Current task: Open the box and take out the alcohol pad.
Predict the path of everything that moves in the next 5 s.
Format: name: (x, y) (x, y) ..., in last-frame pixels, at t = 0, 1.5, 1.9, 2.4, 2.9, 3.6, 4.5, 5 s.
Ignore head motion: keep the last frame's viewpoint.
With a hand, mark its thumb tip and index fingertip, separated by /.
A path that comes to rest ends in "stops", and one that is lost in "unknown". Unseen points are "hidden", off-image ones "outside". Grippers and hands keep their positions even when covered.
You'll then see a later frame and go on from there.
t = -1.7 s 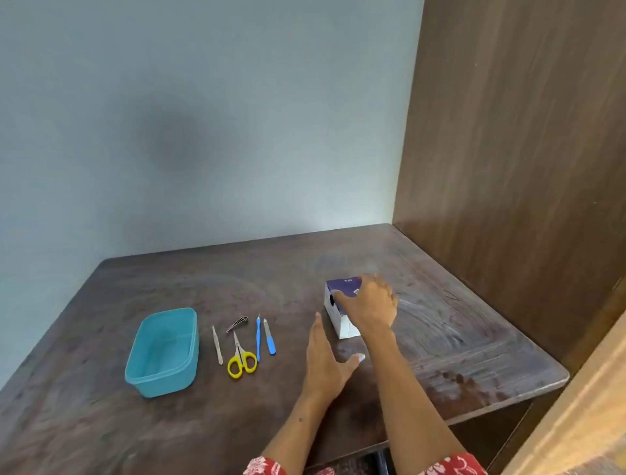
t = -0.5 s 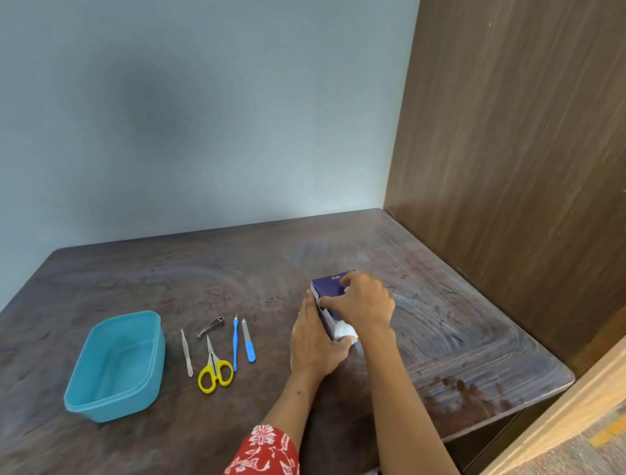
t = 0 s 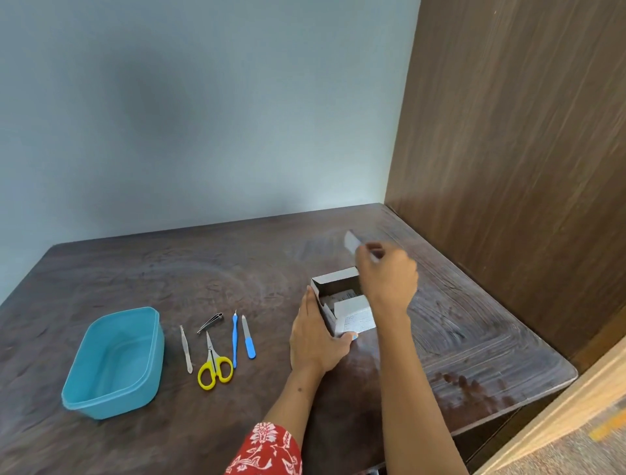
white alcohol pad: hidden hidden hidden hidden (444, 258) (357, 264) (333, 276) (332, 272)
right hand: (363, 245)/(365, 246) (335, 297)/(335, 291) (341, 294)/(342, 290) (344, 271)/(343, 274) (436, 272)/(450, 259) (363, 265)/(360, 266) (325, 288)/(334, 273) (335, 280)/(335, 271)

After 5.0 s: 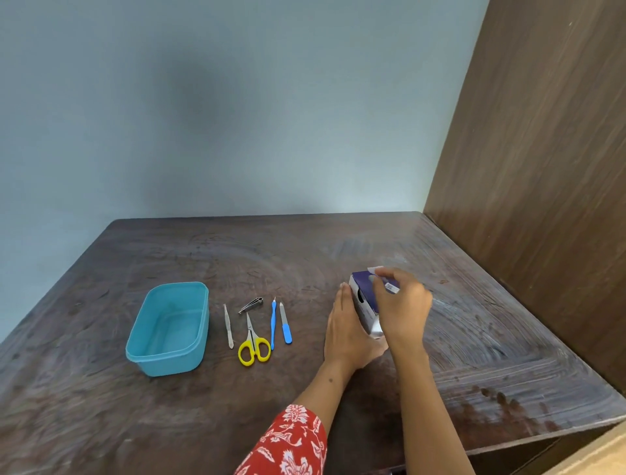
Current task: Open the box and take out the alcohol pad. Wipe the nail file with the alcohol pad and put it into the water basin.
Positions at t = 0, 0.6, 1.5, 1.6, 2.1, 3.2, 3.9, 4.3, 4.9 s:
white alcohol pad: (375, 270) (291, 313) (302, 281) (293, 277) (274, 282) (262, 301) (259, 302) (259, 302) (258, 309)
metal nail file with blue handle: (285, 323) (285, 323) (274, 299) (272, 297) (267, 284) (265, 286) (258, 288) stops
left hand: (394, 331)/(348, 280) (249, 325)/(266, 298) (270, 302)/(273, 285) (273, 301)/(274, 282) (265, 308)/(265, 290) (258, 307)/(260, 289) (256, 293)/(259, 283) stops
right hand: (377, 278)/(377, 269) (285, 320)/(287, 313) (296, 291)/(299, 275) (287, 288)/(290, 272) (275, 296)/(270, 286) (263, 302)/(275, 287) (258, 308)/(269, 292) (255, 303)/(256, 299) (255, 309)/(254, 307)

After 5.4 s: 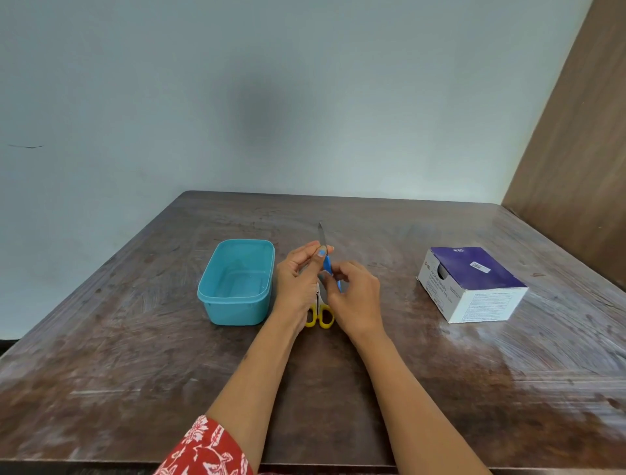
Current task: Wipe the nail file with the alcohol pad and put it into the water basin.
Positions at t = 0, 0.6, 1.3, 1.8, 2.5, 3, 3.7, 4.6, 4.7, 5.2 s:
white alcohol pad: (326, 274) (329, 263) (334, 266) (336, 264) (329, 269) (328, 273) (330, 272) (333, 266) (332, 267) (329, 274)
left hand: (323, 252)/(325, 243) (312, 248)/(312, 238) (313, 249)/(313, 239) (321, 254)/(319, 244) (321, 255)/(319, 244) (321, 254)/(319, 244) (322, 249)/(324, 243) (327, 254)/(329, 247) stops
right hand: (322, 273)/(319, 268) (335, 272)/(343, 243) (341, 261)/(338, 256) (338, 263)/(344, 248) (329, 269)/(340, 251) (327, 273)/(339, 256) (329, 272)/(339, 255) (330, 266)/(342, 249) (328, 272)/(339, 254) (327, 273)/(341, 254)

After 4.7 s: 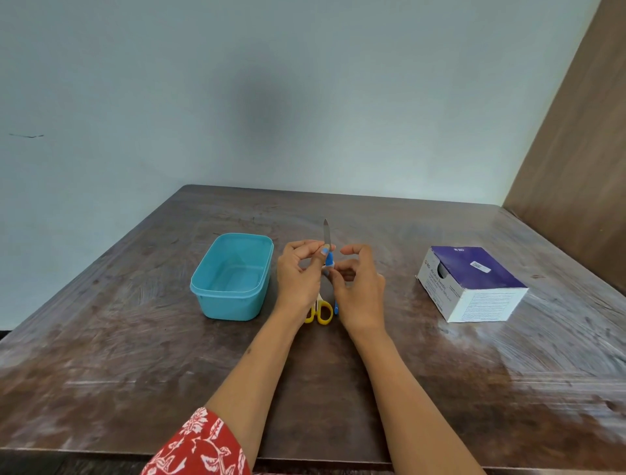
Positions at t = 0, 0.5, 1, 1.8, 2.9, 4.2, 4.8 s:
white alcohol pad: (332, 263) (328, 270) (335, 259) hidden (352, 251) (346, 256) (351, 253)
metal nail file with blue handle: (328, 245) (328, 245) (333, 245) (333, 242) (350, 263) stops
left hand: (324, 248)/(328, 241) (324, 246)/(330, 240) (329, 249)/(333, 243) (329, 248)/(331, 242) (345, 275)/(350, 268) (336, 271)/(342, 261) (338, 273)/(346, 267)
right hand: (327, 268)/(339, 250) (327, 269)/(341, 250) (333, 261)/(348, 245) (332, 261)/(348, 247) (356, 251)/(377, 234) (350, 258)/(363, 241) (356, 253)/(372, 236)

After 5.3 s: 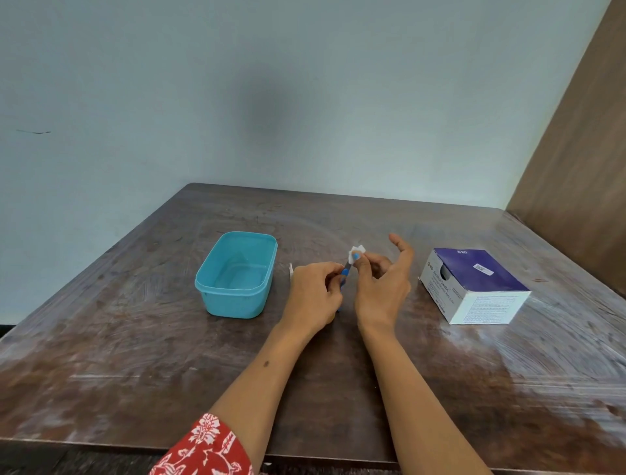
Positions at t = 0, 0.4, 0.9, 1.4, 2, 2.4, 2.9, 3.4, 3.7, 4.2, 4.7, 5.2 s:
white alcohol pad: (356, 254) (354, 254) (374, 249) (341, 256) (347, 253) (368, 248) (363, 249) (363, 248) (346, 256) (374, 245) (380, 258) (372, 257)
metal nail file with blue handle: (349, 266) (348, 263) (356, 271) (343, 255) (347, 255) (362, 271) (358, 271) (356, 271) (346, 261) (360, 269) (335, 245) (258, 249)
left hand: (341, 273)/(348, 266) (336, 269)/(345, 261) (356, 282)/(352, 259) (337, 270)/(346, 256) (345, 275)/(352, 263) (352, 292)/(362, 281) (349, 289)/(355, 276) (347, 286)/(355, 273) (341, 278)/(349, 263) (350, 289)/(355, 276) (336, 260)/(338, 243) (250, 271)/(253, 265)
right hand: (360, 250)/(388, 233) (357, 250)/(385, 232) (377, 245)/(403, 244) (351, 258)/(346, 249) (355, 257)/(353, 248) (375, 252)/(371, 243) (372, 254)/(369, 245) (371, 254)/(368, 245) (354, 257)/(352, 251) (381, 249)/(380, 243) (388, 260)/(389, 254) (381, 257)/(381, 253)

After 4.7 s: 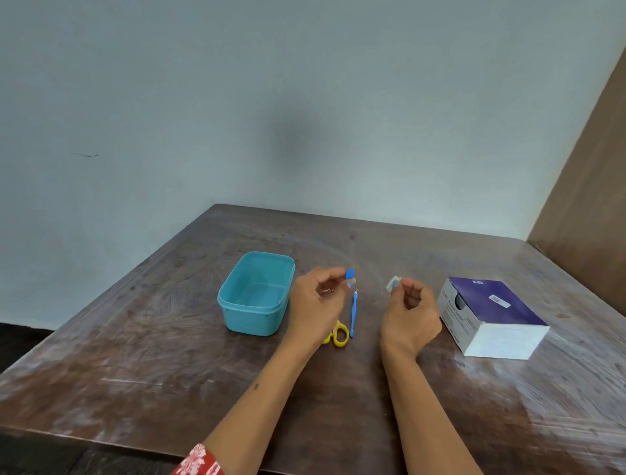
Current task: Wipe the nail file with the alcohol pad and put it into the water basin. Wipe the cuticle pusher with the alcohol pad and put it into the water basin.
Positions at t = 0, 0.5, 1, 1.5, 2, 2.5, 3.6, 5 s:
white alcohol pad: (393, 284) (386, 283) (382, 284) (384, 285) (394, 284) (375, 280) (353, 273) (351, 269)
metal nail file with blue handle: (350, 269) (277, 269) hidden hidden hidden hidden hidden hidden
blue cuticle pusher: (354, 312) (354, 312) (354, 312) (360, 290) (365, 273) (363, 277) (353, 275) (354, 270)
left hand: (350, 283)/(352, 268) (268, 290)/(271, 284) (268, 273)/(263, 262) (363, 302)/(355, 294) (355, 278)/(360, 266) (362, 288)/(367, 276) (350, 290)/(357, 271) (349, 295)/(361, 284)
right hand: (402, 286)/(402, 280) (395, 283)/(395, 279) (390, 281)/(390, 279) (392, 282)/(393, 280) (391, 280)/(398, 276) (381, 283)/(380, 275) (355, 273)/(360, 270) (354, 271)/(353, 266)

